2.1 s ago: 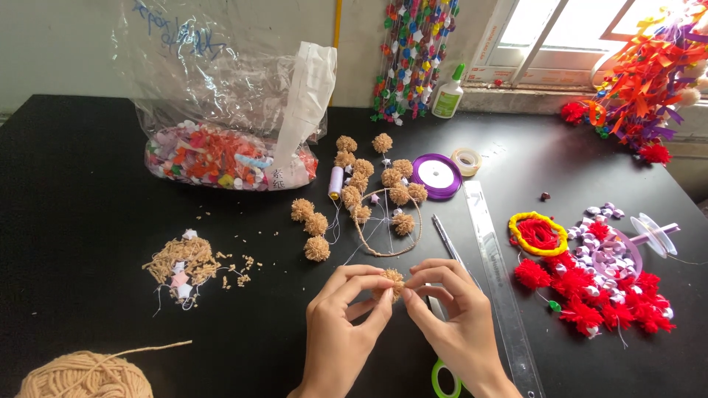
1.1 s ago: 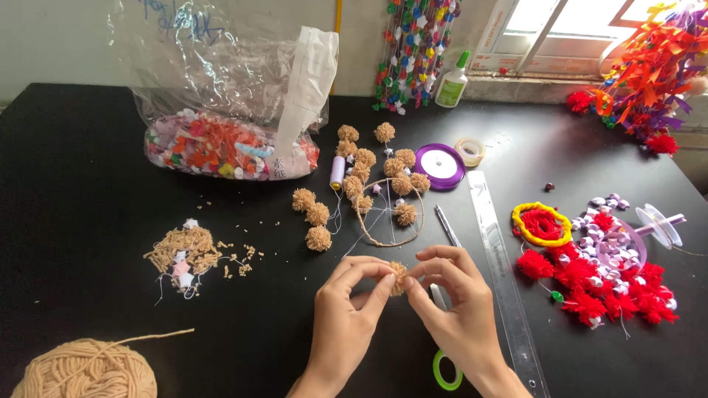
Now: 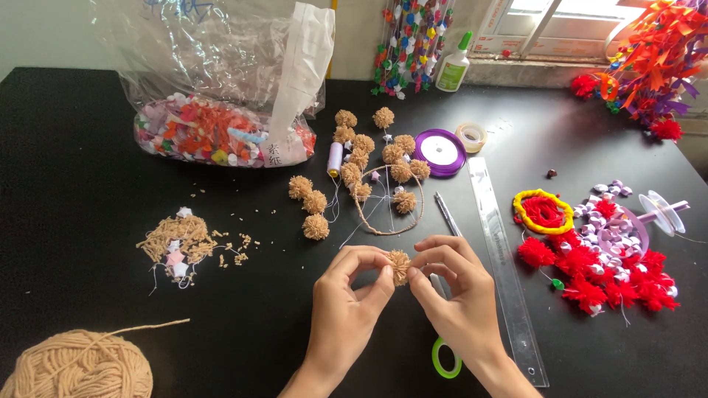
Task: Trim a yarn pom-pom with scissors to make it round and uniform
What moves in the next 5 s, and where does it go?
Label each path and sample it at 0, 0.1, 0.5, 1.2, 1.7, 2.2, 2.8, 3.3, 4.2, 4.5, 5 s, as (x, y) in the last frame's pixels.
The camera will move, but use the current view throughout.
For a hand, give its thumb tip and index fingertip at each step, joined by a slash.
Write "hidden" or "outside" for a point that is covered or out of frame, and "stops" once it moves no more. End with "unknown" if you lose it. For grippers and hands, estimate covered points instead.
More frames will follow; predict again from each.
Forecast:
left hand: (390, 271)/(393, 269) (389, 271)/(392, 270) (393, 276)/(396, 276) (394, 277)/(397, 276) (394, 276)/(397, 276) (392, 274)/(394, 274) (394, 275)/(394, 275) (400, 272)/(403, 268) (388, 265)/(390, 266) (404, 275)/(394, 265) (403, 274)/(394, 269)

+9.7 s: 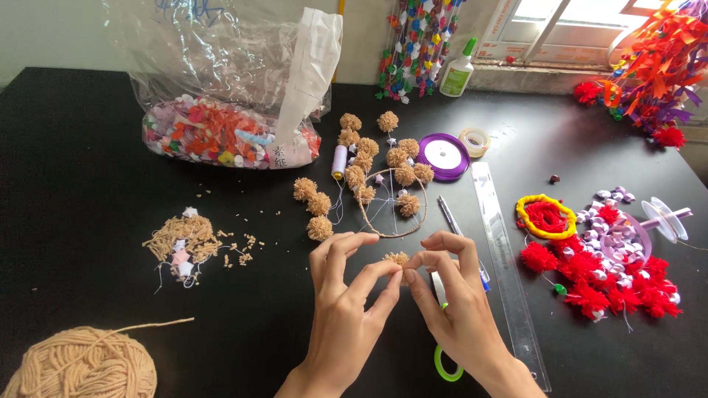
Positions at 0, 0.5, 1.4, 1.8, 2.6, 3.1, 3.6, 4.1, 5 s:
left hand: (400, 271)/(398, 268) (397, 275)/(392, 272) (397, 277)/(397, 277) (400, 279)/(400, 280) (400, 279)/(401, 282) (407, 282)/(407, 276) (405, 281)/(404, 280) (403, 282)/(400, 284) (409, 276)/(399, 271)
right hand: (414, 277)/(410, 267) (415, 277)/(412, 270) (419, 274)/(419, 274) (416, 276)/(416, 272) (415, 275)/(418, 275) (417, 273)/(416, 277) (414, 277)/(414, 276) (421, 272)/(422, 275) (417, 275)/(420, 272)

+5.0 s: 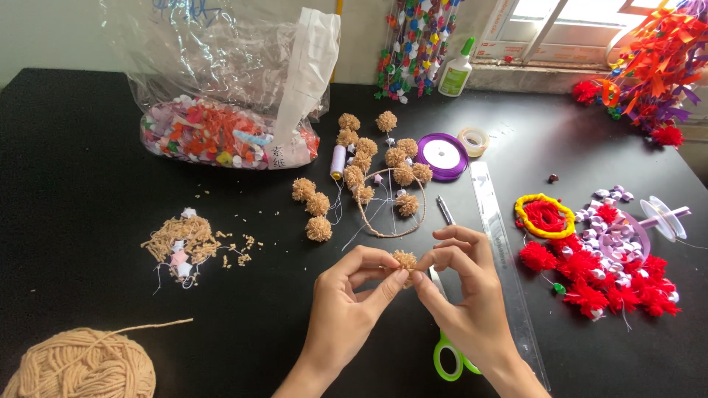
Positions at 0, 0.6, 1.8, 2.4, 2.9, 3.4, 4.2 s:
left hand: (408, 275)/(397, 270) (406, 276)/(396, 263) (405, 278)/(390, 278) (403, 275)/(390, 251) (406, 276)/(407, 269) (405, 276)/(405, 264) (392, 269)/(405, 261)

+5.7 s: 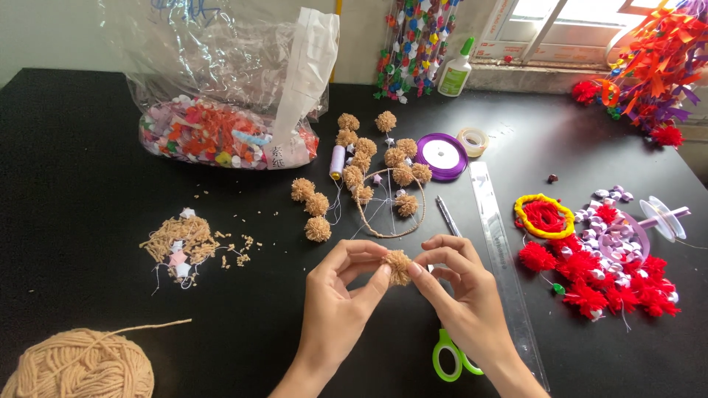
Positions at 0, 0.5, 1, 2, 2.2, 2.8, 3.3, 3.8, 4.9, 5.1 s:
left hand: (389, 270)/(386, 256) (381, 262)/(386, 263) (399, 273)/(384, 249) (405, 283)/(392, 251) (402, 282)/(393, 254) (401, 279)/(399, 276) (402, 281)/(397, 268) (399, 275)/(391, 263) stops
right hand: (412, 271)/(411, 268) (416, 270)/(413, 268) (409, 274)/(415, 257) (411, 276)/(415, 264) (418, 269)/(417, 267) (421, 273)/(422, 272) (432, 274)/(425, 274) (416, 276)/(418, 273) (420, 282)/(417, 278) (412, 274)/(416, 275)

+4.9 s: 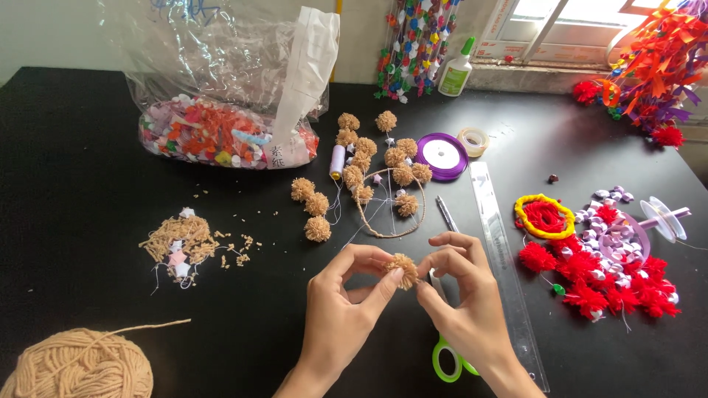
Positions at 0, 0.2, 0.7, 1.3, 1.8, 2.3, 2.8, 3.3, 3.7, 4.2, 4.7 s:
tan yarn pom-pom: (402, 271) (403, 271) (398, 271) (397, 271) (395, 270) (394, 270) (379, 262) (377, 256) (370, 252) (365, 250) (344, 242)
green-handled scissors: (445, 312) (445, 312) (445, 312) (445, 312) (445, 312) (445, 312) (445, 312) (448, 315) (447, 317) (449, 299) (382, 314)
left hand: (402, 272)/(393, 266) (404, 275)/(393, 266) (398, 272)/(390, 263) (398, 271)/(387, 257) (397, 272)/(386, 257) (395, 271)/(385, 256) (388, 270)/(382, 244) (382, 260)/(381, 237) (376, 256)/(376, 234) (376, 254)/(373, 233) (350, 242)/(345, 226)
right hand: (420, 282)/(417, 279) (412, 275)/(416, 276) (409, 281)/(414, 271) (405, 284)/(411, 270) (404, 292)/(409, 276) (400, 291)/(409, 277) (417, 275)/(424, 275) (441, 357)/(461, 331) (451, 360)/(467, 343) (423, 341)/(420, 296) (373, 342)/(351, 322)

